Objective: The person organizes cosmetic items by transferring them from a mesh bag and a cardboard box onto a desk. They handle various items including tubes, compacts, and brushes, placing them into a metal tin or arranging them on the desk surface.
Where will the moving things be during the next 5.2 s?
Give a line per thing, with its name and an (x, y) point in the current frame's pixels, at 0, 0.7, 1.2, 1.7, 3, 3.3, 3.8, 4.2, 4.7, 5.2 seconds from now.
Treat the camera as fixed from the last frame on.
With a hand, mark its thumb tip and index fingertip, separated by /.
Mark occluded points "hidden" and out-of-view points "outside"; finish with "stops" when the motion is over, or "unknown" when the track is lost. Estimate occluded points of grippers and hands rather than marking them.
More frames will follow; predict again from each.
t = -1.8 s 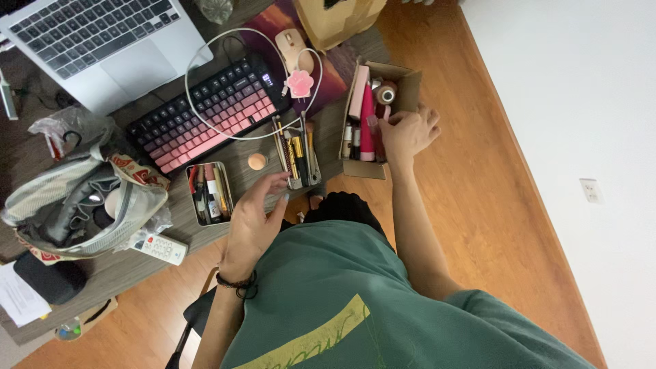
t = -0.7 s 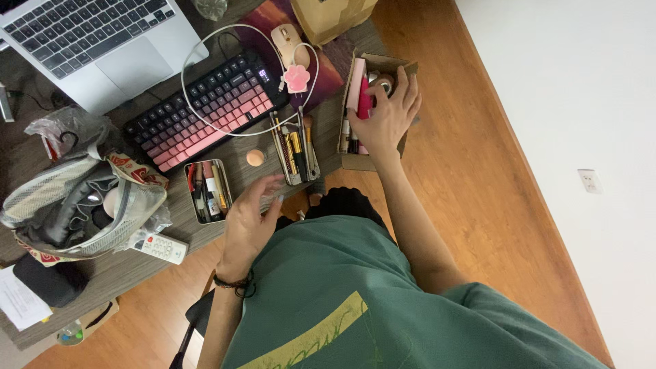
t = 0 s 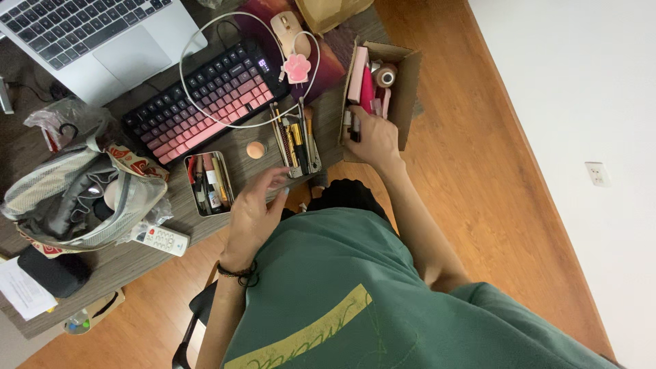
grey mesh cosmetic bag: (85, 197) (85, 197) (85, 197) (85, 197) (85, 197) (85, 197) (85, 197) (85, 197) (101, 211) (100, 207)
concealer tube with white cap: hidden hidden (408, 118) (363, 126) (398, 86) (405, 82) (410, 86) (287, 161) (137, 176) (115, 180)
left hand: (286, 190)/(285, 168) (284, 191)/(285, 169) (284, 188)/(284, 168) (286, 188)/(287, 167) (267, 198)/(263, 174) (266, 197)/(263, 173) (261, 198)/(255, 177) (141, 214)/(112, 203) (101, 190)/(72, 177) (88, 189)/(65, 175)
right hand: (347, 134)/(352, 106) (347, 138)/(353, 112) (406, 105)/(402, 99) (355, 139)/(360, 116) (383, 98)/(394, 83) (385, 93)/(397, 84) (390, 80)/(400, 73) (269, 141)/(269, 153) (136, 168)/(134, 166) (118, 182)/(109, 175)

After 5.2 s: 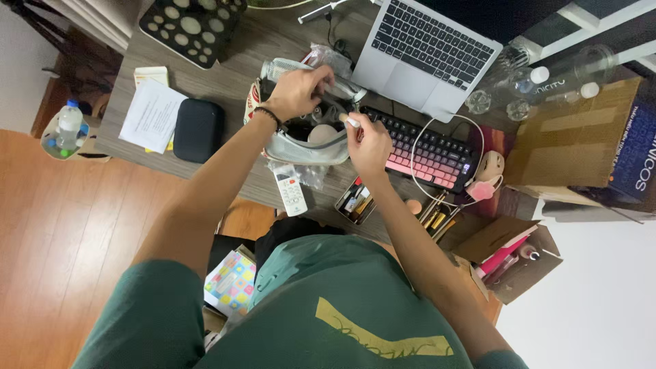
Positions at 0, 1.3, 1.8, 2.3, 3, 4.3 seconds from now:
left hand: (315, 99)/(328, 82) (335, 124)/(347, 109) (342, 109)/(352, 93) (344, 107)/(353, 94) (303, 106)/(326, 92) (304, 115)/(312, 114)
right hand: (348, 123)/(353, 115) (358, 128)/(360, 118) (356, 139)/(351, 129) (351, 125)/(356, 119) (347, 125)/(349, 121) (352, 125)/(353, 125)

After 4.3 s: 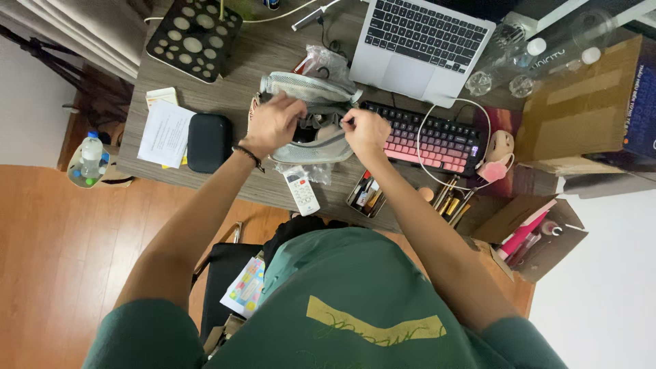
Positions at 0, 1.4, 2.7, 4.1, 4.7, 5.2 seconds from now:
grey mesh cosmetic bag: (305, 118) (285, 127) (270, 108) (265, 106) (228, 128) (279, 105)
pink lip gloss tube with silver cap: hidden hidden (445, 166) (272, 107) hidden hidden
left hand: (293, 116)/(300, 114) (340, 161)/(348, 148) (270, 117)/(256, 105) (269, 114)/(253, 108) (242, 141)/(239, 138) (390, 195)/(392, 172)
right hand: (344, 121)/(345, 120) (403, 195)/(403, 181) (451, 165)/(456, 163) (283, 116)/(282, 103) (283, 142)/(278, 126) (454, 233)/(455, 227)

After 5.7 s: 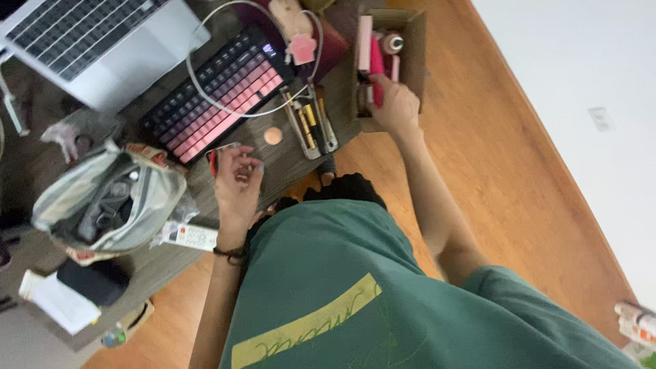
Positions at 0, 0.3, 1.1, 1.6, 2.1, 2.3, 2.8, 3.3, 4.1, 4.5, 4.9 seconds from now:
grey mesh cosmetic bag: (111, 203) (111, 203) (111, 203) (111, 203) (93, 200) (90, 197) (79, 198) (88, 197) (82, 202) (75, 208) (55, 227)
small clear tube with black cap: (353, 100) (366, 98) (376, 105) (254, 131) (121, 200) (135, 191) (131, 194) (104, 218) (110, 227) (109, 213) (106, 184)
left hand: (260, 168)/(250, 150) (244, 167)/(233, 151) (180, 194)/(165, 185) (83, 248)/(53, 247) (95, 187)/(66, 177) (67, 185)/(47, 169) (61, 185)/(23, 175) (59, 229)/(20, 215) (78, 238)/(27, 222) (63, 241)/(26, 224) (75, 237)/(50, 228)
right hand: (371, 105)/(373, 77) (366, 108)/(368, 83) (379, 96)/(385, 90) (260, 139)/(256, 118) (128, 201)/(111, 192) (141, 189)/(126, 185) (140, 191)/(124, 188) (116, 216)/(103, 212) (125, 226)/(114, 222) (105, 214)/(99, 207) (106, 188)/(101, 181)

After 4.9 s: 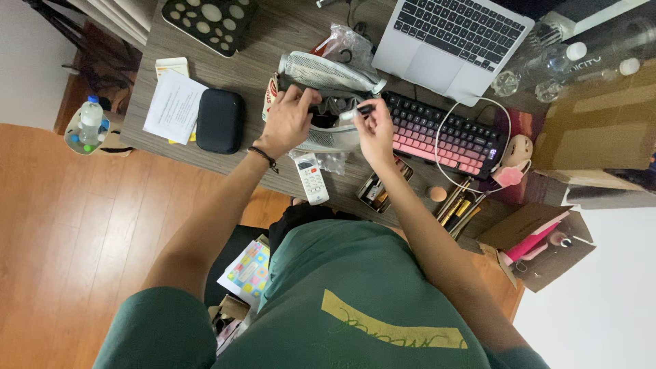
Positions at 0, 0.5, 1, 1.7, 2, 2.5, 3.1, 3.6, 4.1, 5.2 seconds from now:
grey mesh cosmetic bag: (324, 103) (326, 102) (326, 105) (330, 97) (313, 108) (297, 86) stops
beige foundation bottle with silver cap: (560, 239) (560, 239) (560, 239) (560, 239) (560, 239) (560, 239) (560, 239) (560, 239) (549, 234) (466, 186)
small clear tube with black cap: (357, 112) (349, 117) (329, 117) hidden hidden hidden hidden hidden hidden hidden
left hand: (308, 115)/(317, 98) (310, 121)/(317, 107) (310, 121)/(316, 108) (325, 119)/(328, 113) (324, 133)/(324, 125) (493, 241)/(508, 236) (511, 262)/(525, 257) (505, 251)/(518, 243) (500, 247)/(514, 240) (311, 125)/(304, 104)
right hand: (354, 114)/(360, 109) (349, 122)/(356, 114) (330, 121)/(329, 111) (334, 128)/(337, 111) (406, 175)/(406, 157) (538, 301)/(548, 301) (552, 268)/(570, 269) (563, 252)/(596, 245) (552, 240)/(570, 233) (463, 192)/(480, 188)

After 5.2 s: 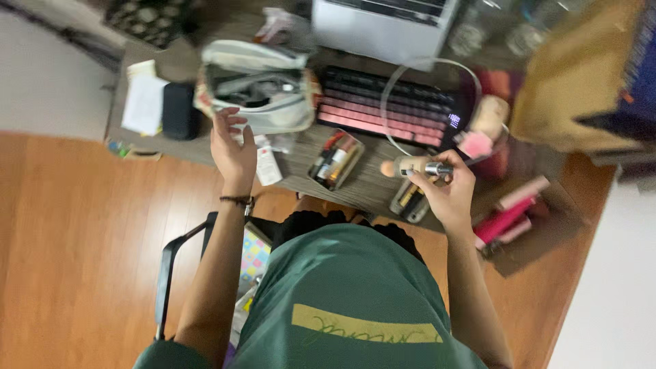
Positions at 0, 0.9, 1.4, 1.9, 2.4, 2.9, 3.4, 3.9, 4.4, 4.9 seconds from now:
grey mesh cosmetic bag: (256, 88) (276, 88) (281, 89) (289, 86) (293, 88) (293, 90) (294, 92) (297, 90) (288, 87) (285, 86)
beige foundation bottle with silver cap: (421, 167) (272, 95) (264, 100) (255, 93) (260, 98) (256, 97) (244, 95) (245, 93) (250, 90) (246, 94)
left hand: (247, 127)/(234, 107) (228, 107)/(224, 100) (240, 121)/(244, 111) (245, 123)/(250, 113) (243, 131)/(255, 117) (250, 128)/(253, 119) (241, 119)/(243, 113) (244, 124)/(247, 115) (241, 116)/(244, 108) (234, 82)/(221, 57)
right hand: (411, 173)/(429, 168) (267, 100)/(278, 97) (260, 102)/(270, 98) (248, 97)/(259, 93) (255, 103)/(263, 97) (247, 93)/(260, 97) (233, 101)/(245, 93) (238, 103)/(249, 91) (242, 100)/(258, 91) (237, 103)/(246, 91)

